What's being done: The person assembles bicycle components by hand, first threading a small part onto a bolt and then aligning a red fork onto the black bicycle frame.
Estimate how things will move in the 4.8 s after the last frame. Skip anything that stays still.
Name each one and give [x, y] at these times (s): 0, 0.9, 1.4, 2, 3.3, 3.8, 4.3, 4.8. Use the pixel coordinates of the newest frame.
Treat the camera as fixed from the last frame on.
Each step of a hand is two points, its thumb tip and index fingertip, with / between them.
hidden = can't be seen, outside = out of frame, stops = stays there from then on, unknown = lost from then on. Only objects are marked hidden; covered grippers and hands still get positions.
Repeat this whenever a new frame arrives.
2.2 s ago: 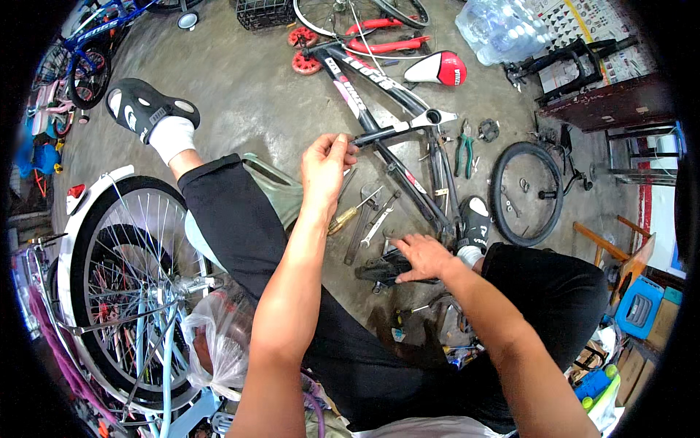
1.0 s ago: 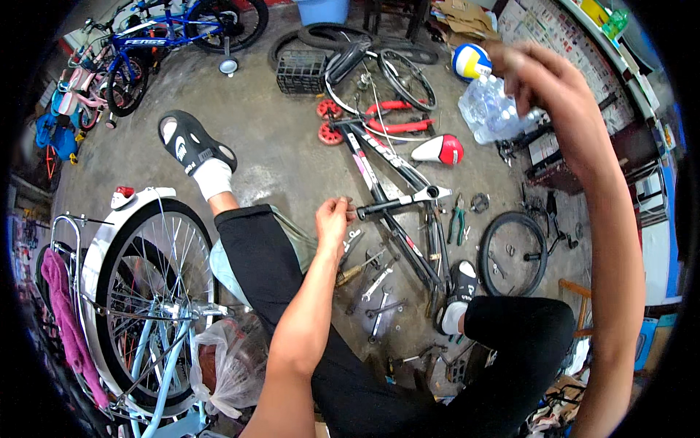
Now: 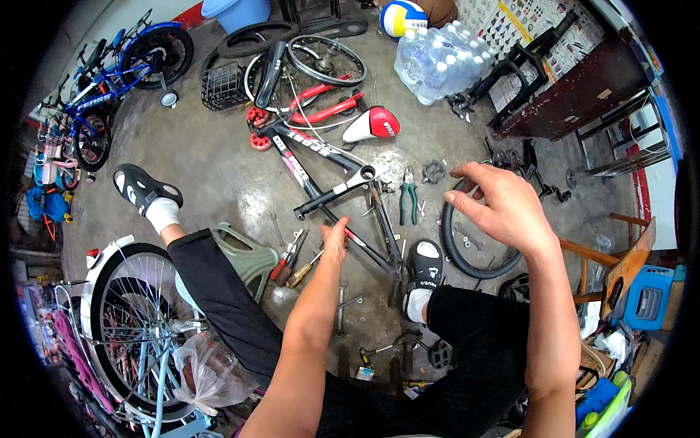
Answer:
black bicycle frame with red fork: [331, 186] [288, 207] [290, 207] [292, 208] [293, 216] [283, 223] [293, 217] [291, 223]
left hand: [346, 217]/[335, 221] [292, 231]/[299, 240] [285, 230]/[305, 240] [276, 222]/[304, 235] [295, 236]/[301, 239] [290, 244]/[288, 243] [291, 235]/[292, 239] [297, 241]/[292, 245]
right hand: [454, 197]/[465, 180] [404, 212]/[414, 192] [358, 252]/[379, 226] [351, 253]/[381, 246] [358, 237]/[374, 227] [362, 222]/[382, 212] [364, 224]/[382, 213] [366, 218]/[385, 208]

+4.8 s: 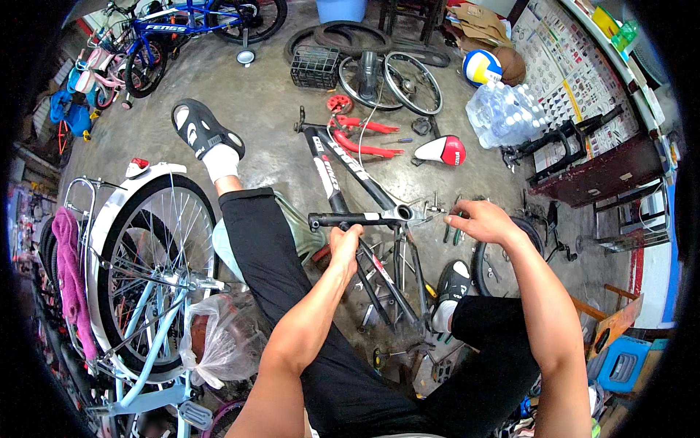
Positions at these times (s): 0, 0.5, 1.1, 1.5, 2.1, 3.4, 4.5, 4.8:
black bicycle frame with red fork: [361, 210] [369, 185] [402, 183] [413, 190] [411, 184] [416, 184] [401, 194] [397, 189]
left hand: [360, 229]/[352, 231] [358, 236]/[348, 238] [375, 253]/[365, 251] [379, 257]/[375, 251] [381, 255]/[379, 247] [392, 249]/[387, 241] [386, 244]/[380, 241] [381, 244]/[373, 240]
right hand: [448, 220]/[457, 218] [453, 193]/[459, 194] [444, 128]/[436, 135] [520, 73]/[513, 80] [552, 4]/[537, 5] [489, 78]/[481, 82] [547, 150]/[550, 147] [536, 185]/[544, 172]

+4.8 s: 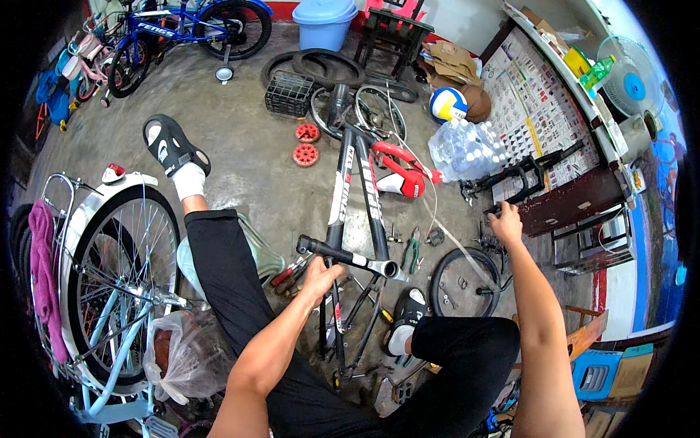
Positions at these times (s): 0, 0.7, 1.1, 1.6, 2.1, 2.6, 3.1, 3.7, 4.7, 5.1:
black bicycle frame with red fork: [357, 219] [359, 214] [372, 188] [405, 127] [372, 105] [390, 103] [393, 114] [386, 143] [534, 122] [472, 170]
left hand: [339, 270]/[332, 266] [339, 270]/[334, 265] [330, 252]/[307, 231] [319, 248]/[309, 238] [417, 136]/[403, 100] [440, 40]/[412, 12] [422, 38]/[417, 15] [326, 206]/[304, 206] [523, 155]/[495, 152] [430, 195]/[417, 191]
right hand: [492, 217]/[500, 205] [375, 192]/[385, 181] [389, 165]/[396, 161] [410, 141]/[430, 139] [386, 133]/[409, 126] [380, 170]/[417, 141] [506, 126]/[480, 127] [383, 205]/[391, 198] [575, 184]/[567, 169] [462, 199]/[464, 195]

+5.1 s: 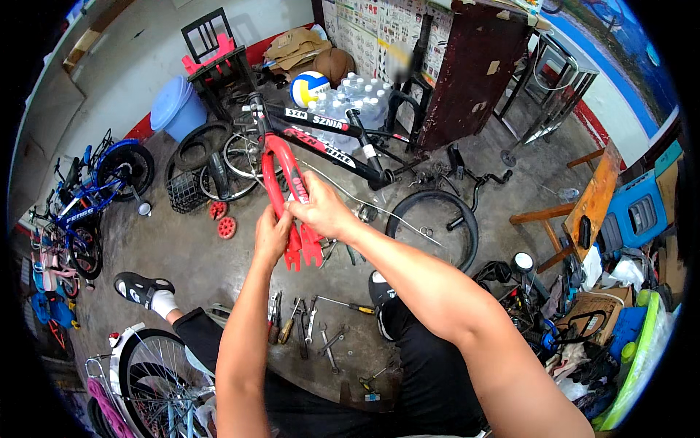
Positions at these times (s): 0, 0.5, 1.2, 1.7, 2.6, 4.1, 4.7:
black bicycle frame with red fork: [334, 142] [309, 186] [324, 223] [316, 225] stops
left hand: [289, 207]/[285, 209] [285, 255]/[280, 261] [289, 295]/[283, 296] [275, 288]/[273, 286] [273, 300]/[274, 300] [257, 298]/[252, 291] [271, 294]/[270, 290]
right hand: [289, 203]/[301, 191] [283, 256]/[298, 239] [304, 260]/[312, 253] [278, 252]/[285, 244] [293, 239]/[296, 234] [299, 265]/[300, 259] [288, 264]/[289, 256]

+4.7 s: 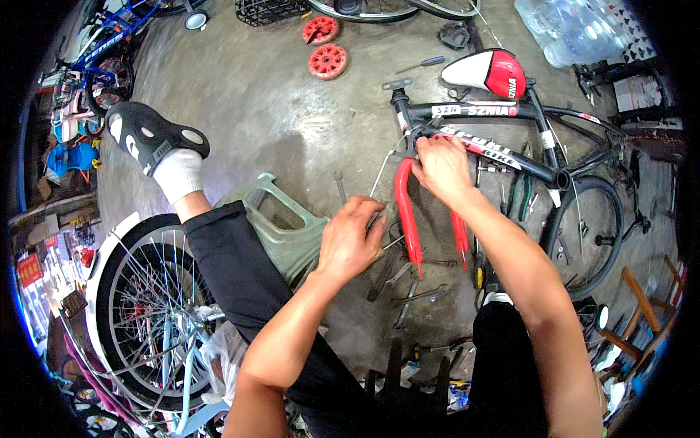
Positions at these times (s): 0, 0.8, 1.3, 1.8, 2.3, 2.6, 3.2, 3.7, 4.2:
black bicycle frame with red fork: [481, 134] [493, 134] [530, 115] [502, 147] [498, 159] stops
left hand: [380, 218]/[379, 207] [403, 247]/[425, 222] [423, 208]/[436, 177] [392, 117]/[374, 133] [353, 218]/[355, 221] [382, 263]/[379, 262] [404, 293]/[396, 289] [425, 271]/[413, 265] [372, 227]/[360, 231]
right hand: [418, 164]/[427, 153] [427, 163]/[429, 150] [552, 145]/[551, 132] [480, 197]/[477, 188] [472, 209]/[470, 203] [468, 224]/[464, 217] stops

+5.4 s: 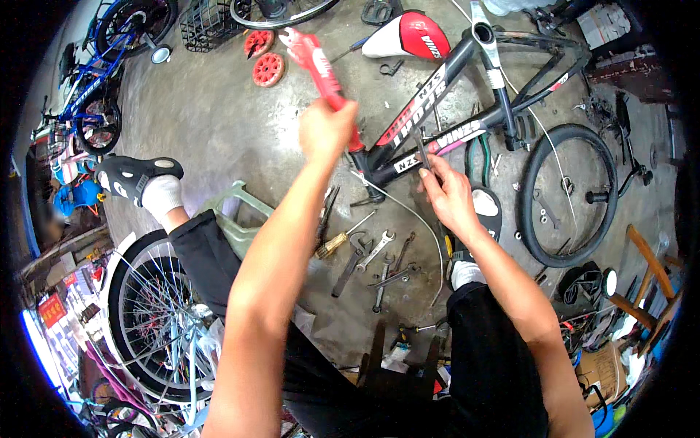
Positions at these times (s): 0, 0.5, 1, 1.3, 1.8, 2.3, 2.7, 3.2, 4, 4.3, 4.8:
black bicycle frame with red fork: [443, 115] [439, 121] [432, 126] [436, 127] stops
small dark steel wrench: [422, 153] [407, 149] [401, 157] [394, 154] [397, 157] [366, 144] [374, 153] [385, 165] hidden hidden hidden
left hand: [350, 107]/[333, 115] [356, 121]/[347, 129] [336, 137]/[330, 140] [347, 143]/[308, 148] [338, 220]/[324, 211] [342, 168]/[336, 164] [341, 168]/[335, 164] [340, 168]/[335, 166] [341, 167]/[334, 168] stops
right hand: [424, 175]/[422, 161] [410, 159]/[410, 145] [397, 163]/[397, 153] [393, 159]/[394, 152] [396, 161]/[396, 158] [362, 129]/[367, 132] [342, 128]/[352, 128] [393, 170]/[396, 166] [353, 126]/[356, 124] [343, 121]/[351, 120] [338, 116]/[342, 111]

